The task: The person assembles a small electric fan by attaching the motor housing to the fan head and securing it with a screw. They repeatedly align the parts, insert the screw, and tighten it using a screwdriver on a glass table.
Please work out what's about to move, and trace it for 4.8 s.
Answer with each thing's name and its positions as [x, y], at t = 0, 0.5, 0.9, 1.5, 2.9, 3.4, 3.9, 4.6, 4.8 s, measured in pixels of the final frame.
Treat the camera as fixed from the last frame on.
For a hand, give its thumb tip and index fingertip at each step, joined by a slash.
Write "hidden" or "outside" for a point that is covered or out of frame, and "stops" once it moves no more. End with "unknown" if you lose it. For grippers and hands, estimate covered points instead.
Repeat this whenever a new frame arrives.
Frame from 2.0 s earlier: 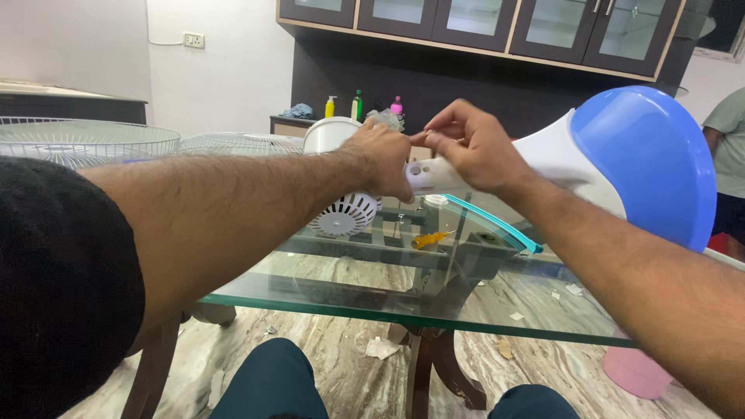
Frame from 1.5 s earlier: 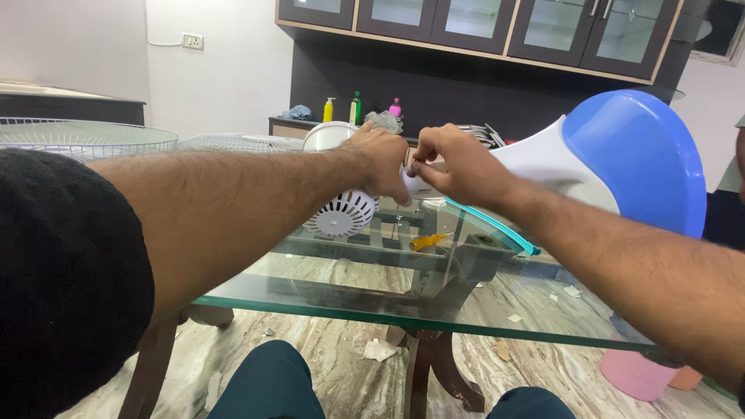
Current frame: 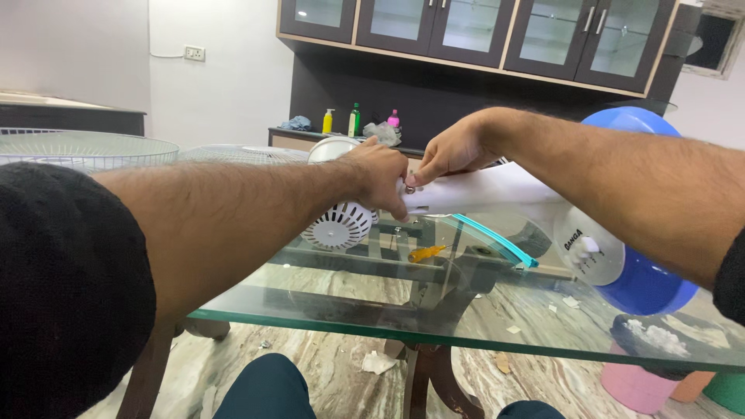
white fan stand with blue base: [570, 213] [573, 226] [585, 170] [602, 190] [585, 180] [601, 190] [590, 196] [600, 189] [592, 182]
white vented motor housing: [340, 215] [339, 216] [335, 218] [336, 220] [335, 226] [331, 226] [323, 221] stops
left hand: [403, 225]/[386, 198] [406, 226]/[396, 193] [400, 232]/[391, 205] [388, 235]/[385, 217] [393, 236]/[394, 219] [387, 236]/[386, 217] [375, 244]/[380, 220] [381, 239]/[381, 220] [381, 239]/[383, 214]
right hand: [412, 179]/[429, 197] [409, 175]/[424, 196] [412, 182]/[421, 198] [409, 220]/[411, 204] [438, 240]/[430, 217] [427, 245]/[430, 224] [422, 246]/[424, 224] [409, 235]/[416, 218] [401, 172]/[410, 200]

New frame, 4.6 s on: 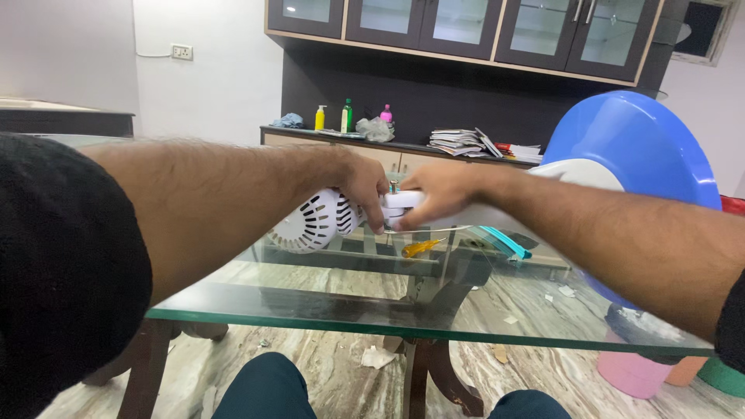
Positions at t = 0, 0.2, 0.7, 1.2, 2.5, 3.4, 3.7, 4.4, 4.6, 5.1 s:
white fan stand with blue base: [588, 175] [580, 168] [586, 149] [585, 179] [547, 187] [545, 191] [551, 190] [567, 183] stops
white vented motor housing: [314, 216] [313, 218] [313, 219] [313, 219] [319, 215] [307, 206] [307, 210] [327, 191] [319, 206] [315, 201]
left hand: [373, 234]/[373, 215] [372, 234]/[374, 209] [372, 235]/[369, 212] [373, 231]/[370, 208] [372, 226]/[368, 204] [357, 172]/[334, 178] [358, 172]/[331, 176] [347, 141]/[305, 123] [376, 180]/[367, 137] [368, 217]/[367, 172]
right hand: [400, 229]/[407, 212] [390, 166]/[401, 194] [389, 177]/[401, 191] [391, 189]/[391, 188] [411, 229]/[396, 231] [426, 208]/[426, 233] [467, 163]/[440, 212] [487, 166]/[452, 183] [482, 164]/[450, 183] [478, 167]/[447, 185]

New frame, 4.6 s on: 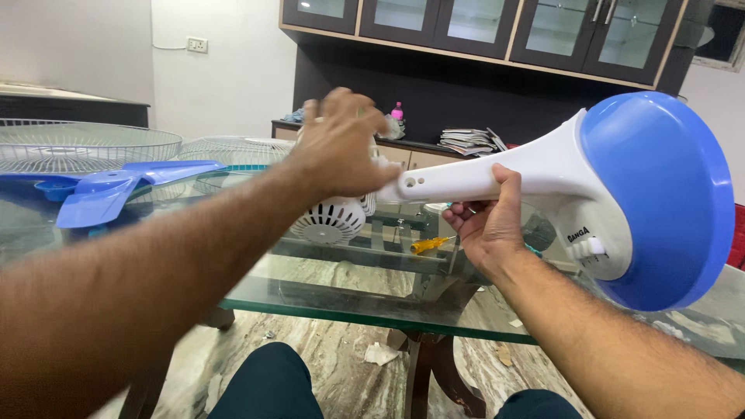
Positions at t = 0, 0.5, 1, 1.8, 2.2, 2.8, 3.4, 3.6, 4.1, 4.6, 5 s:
white fan stand with blue base: [585, 186] [585, 187] [584, 185] [566, 195] [564, 193] [557, 193] [589, 72] [599, 82] [596, 160] [602, 180] [600, 174]
white vented motor housing: [333, 203] [329, 197] [325, 195] [333, 202] [330, 204] [332, 200] [363, 212] [360, 216] [346, 213] stops
left hand: [392, 179]/[384, 135] [382, 215]/[382, 171] [384, 214]/[377, 176] [364, 183]/[354, 163] [366, 182]/[352, 163] [359, 199]/[336, 163] [375, 192]/[367, 187] [401, 202]/[403, 173] [401, 222]/[404, 198] [395, 225]/[404, 197] [399, 227]/[391, 215]
right hand: [500, 166]/[466, 185] [496, 169]/[463, 187] [477, 174]/[458, 188] [473, 174]/[460, 209] [471, 186]/[467, 229] [531, 172]/[496, 189] [513, 86]/[508, 106] [520, 96]/[510, 114] [530, 147]/[487, 166] [457, 169]/[471, 186] [444, 216]/[458, 201]

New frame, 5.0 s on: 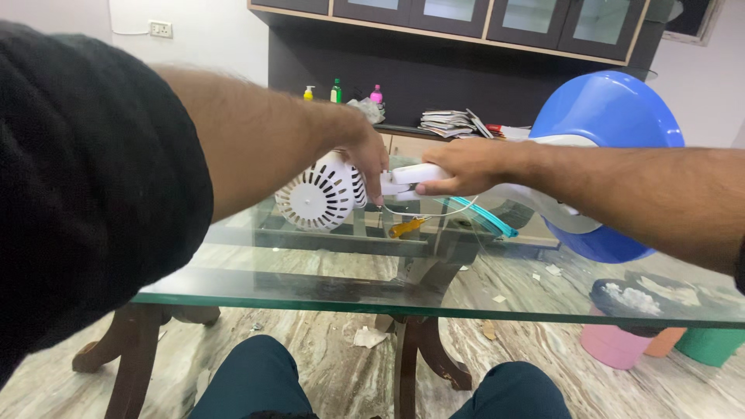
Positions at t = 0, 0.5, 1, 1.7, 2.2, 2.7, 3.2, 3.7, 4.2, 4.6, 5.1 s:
white fan stand with blue base: [570, 144] [572, 145] [565, 138] [574, 196] [580, 203] [567, 203] [565, 166] [570, 163] [577, 157] [575, 157] [551, 160]
white vented motor housing: [320, 192] [323, 194] [324, 198] [318, 198] [321, 200] [316, 198] [318, 196] [324, 195] [315, 155] [322, 166] [318, 193]
left hand: [377, 204]/[369, 193] [375, 196]/[377, 178] [384, 200]/[380, 188] [382, 203]/[378, 189] [384, 206]/[379, 191] [377, 210]/[371, 190] [372, 204]/[374, 183] [379, 198]/[375, 168] [374, 182]/[375, 152] [375, 187]/[375, 158] [377, 200]/[369, 186]
right hand: [421, 191]/[435, 177] [416, 193]/[428, 178] [419, 192]/[423, 179] [413, 197]/[417, 180] [413, 199]/[418, 180] [411, 200]/[424, 182] [409, 191]/[419, 172] [424, 211]/[410, 207] [426, 214]/[420, 214] [424, 212]/[425, 212] [432, 203]/[427, 197]

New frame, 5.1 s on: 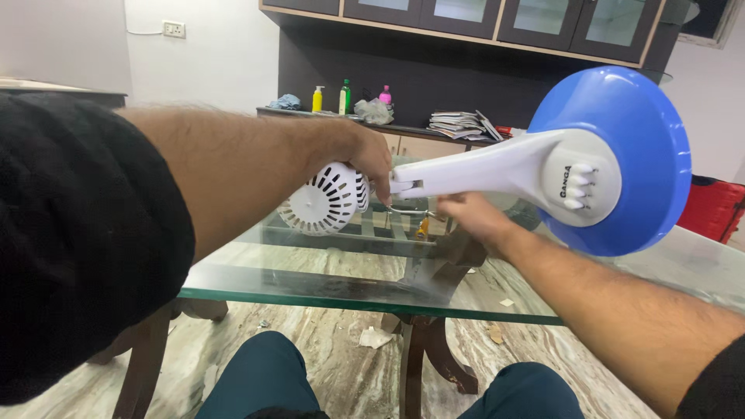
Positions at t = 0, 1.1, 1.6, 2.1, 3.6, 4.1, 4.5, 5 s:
white fan stand with blue base: [559, 166] [568, 170] [576, 162] [560, 162] [575, 172] [576, 173] [570, 171] [569, 169]
white vented motor housing: [325, 197] [324, 197] [327, 196] [324, 196] [312, 193] stops
left hand: [382, 204]/[375, 190] [387, 207]/[383, 186] [390, 204]/[390, 184] [393, 209]/[400, 183] [378, 197]/[382, 178] [366, 190]/[383, 170] [374, 194]/[398, 167] [402, 186]/[402, 175]
right hand: [437, 208]/[433, 202] [473, 155]/[467, 174] [482, 149]/[473, 169] [485, 154]/[461, 177] [490, 147]/[474, 169] [498, 144]/[468, 168] stops

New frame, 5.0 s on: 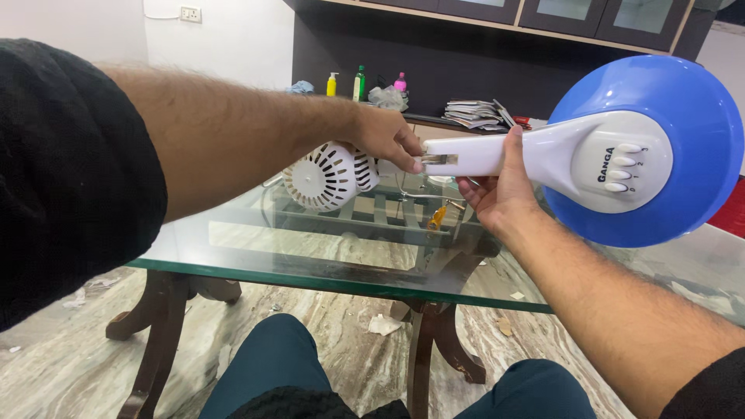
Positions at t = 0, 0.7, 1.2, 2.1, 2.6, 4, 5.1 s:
white fan stand with blue base: [594, 155] [585, 152] [582, 147] [577, 150] [576, 150] [594, 160] [600, 132]
left hand: [417, 169]/[418, 159] [422, 174]/[414, 167] [422, 179]/[413, 171] [417, 165]/[415, 167] [422, 173]/[435, 157] [395, 148]/[384, 125] [379, 157]/[375, 148]
right hand: [522, 128]/[480, 152] [507, 133]/[479, 154] [502, 135]/[475, 157] [510, 135]/[470, 159] [507, 134]/[471, 159] [494, 130]/[480, 150] [495, 132]/[485, 154]

